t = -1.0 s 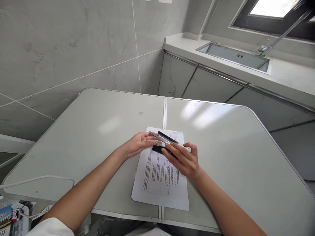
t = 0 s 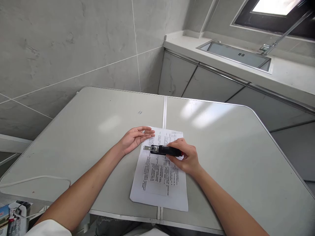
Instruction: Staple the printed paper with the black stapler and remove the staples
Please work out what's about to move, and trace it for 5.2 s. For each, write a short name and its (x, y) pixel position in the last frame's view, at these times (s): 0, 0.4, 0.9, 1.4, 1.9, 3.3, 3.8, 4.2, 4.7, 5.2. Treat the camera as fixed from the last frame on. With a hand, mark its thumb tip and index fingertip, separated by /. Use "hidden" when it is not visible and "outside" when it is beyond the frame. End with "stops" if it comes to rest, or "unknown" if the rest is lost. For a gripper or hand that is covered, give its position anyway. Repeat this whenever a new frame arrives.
black stapler: (165, 151) (164, 153) (163, 152) (163, 152) (163, 152) (163, 152) (164, 147) (168, 142) stops
left hand: (146, 134)/(151, 130) (150, 133)/(155, 133) (156, 139)/(156, 139) (155, 139)/(154, 139) (141, 126)/(142, 126) (133, 123)/(136, 122) (138, 123)/(140, 118) (147, 131)/(150, 130) (153, 138)/(158, 137) (154, 140)/(159, 138)
right hand: (169, 153)/(168, 149) (166, 157)/(163, 152) (172, 151)/(159, 142) (170, 146)/(161, 139) (191, 129)/(190, 127) (179, 144)/(176, 139) (166, 152)/(163, 143) (169, 146)/(168, 138) stops

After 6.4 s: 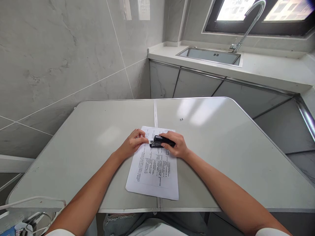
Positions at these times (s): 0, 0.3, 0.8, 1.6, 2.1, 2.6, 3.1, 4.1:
black stapler: (162, 142) (161, 145) (159, 142) (180, 125) (179, 126) (176, 130) (171, 132) (167, 132)
left hand: (145, 141)/(149, 144) (148, 144)/(149, 147) (147, 138)/(148, 138) (148, 140)/(150, 132) (144, 137)/(146, 130) (140, 133)/(144, 130) (152, 143)/(156, 136) unknown
right hand: (162, 144)/(159, 137) (161, 148)/(157, 141) (159, 145)/(156, 137) (181, 125)/(178, 120) (179, 127)/(177, 122) (175, 131)/(171, 126) (173, 132)/(165, 127) (171, 133)/(163, 129)

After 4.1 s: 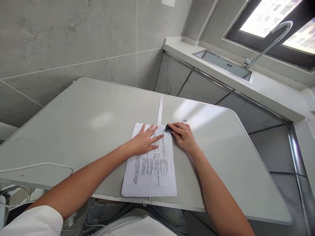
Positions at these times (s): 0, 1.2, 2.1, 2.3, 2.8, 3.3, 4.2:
black stapler: (171, 129) (170, 129) (174, 128) (175, 127) (179, 125) (157, 139) (185, 147)
printed paper: (150, 160) (150, 160) (150, 160) (150, 160) (150, 160) (150, 160) (183, 160)
right hand: (175, 130)/(167, 125) (174, 130)/(166, 125) (176, 131)/(172, 121) (179, 130)/(177, 122) (180, 129)/(183, 128) (160, 144)/(164, 142) (188, 159)/(196, 158)

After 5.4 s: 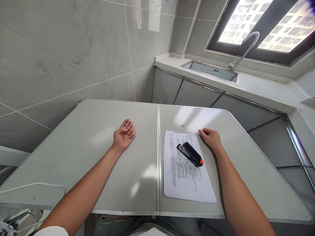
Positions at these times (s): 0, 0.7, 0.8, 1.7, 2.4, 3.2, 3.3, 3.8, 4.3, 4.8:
left hand: (128, 131)/(129, 122) (128, 132)/(128, 124) (128, 132)/(128, 124) (128, 132)/(128, 125) (128, 132)/(128, 125) (129, 137)/(126, 127) stops
right hand: (200, 131)/(203, 136) (199, 131)/(203, 136) (199, 131)/(203, 136) (199, 131)/(203, 136) (199, 131)/(203, 136) (199, 131)/(203, 136) (199, 131)/(203, 136) (199, 131)/(203, 137) (199, 131)/(203, 137) (189, 151)/(186, 146)

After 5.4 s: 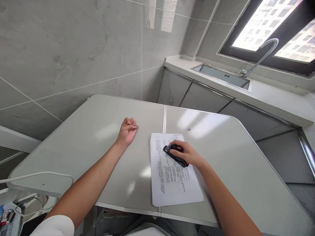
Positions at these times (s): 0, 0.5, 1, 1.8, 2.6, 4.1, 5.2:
black stapler: (176, 155) (149, 153) (146, 154) stops
printed paper: (173, 168) (141, 166) (138, 168) stops
small metal staples: (189, 129) (189, 129) (188, 130) (164, 127) (146, 122) stops
left hand: (137, 128)/(128, 125) (131, 124)/(125, 122) (136, 127)/(136, 126) (136, 127)/(138, 129) (136, 128)/(136, 131) (137, 129)/(137, 130) (144, 130)/(146, 133)
right hand: (171, 150)/(171, 150) (140, 148)/(144, 149) (181, 126)/(180, 126) (162, 126)/(159, 122) (188, 132)/(186, 132) (199, 134)/(198, 134) (170, 139)/(170, 142)

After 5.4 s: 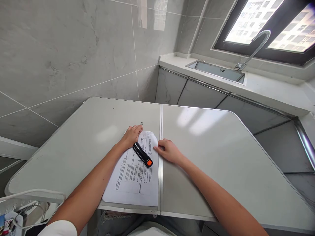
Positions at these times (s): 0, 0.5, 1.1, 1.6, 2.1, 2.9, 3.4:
black stapler: (142, 155) (142, 155) (142, 155) (142, 155) (142, 155) (166, 147) (162, 145)
printed paper: (135, 168) (136, 168) (141, 164) (158, 164) (163, 164) stops
left hand: (141, 130)/(142, 134) (141, 129)/(142, 131) (139, 128)/(140, 131) (141, 129)/(144, 125) (142, 130)/(143, 123) (153, 149)/(159, 139) (153, 150)/(155, 143)
right hand: (155, 147)/(161, 151) (155, 152)/(167, 152) (156, 152)/(168, 152) (170, 152)/(180, 155) (179, 154)/(188, 155) (167, 151)/(167, 148) (164, 148)/(159, 138)

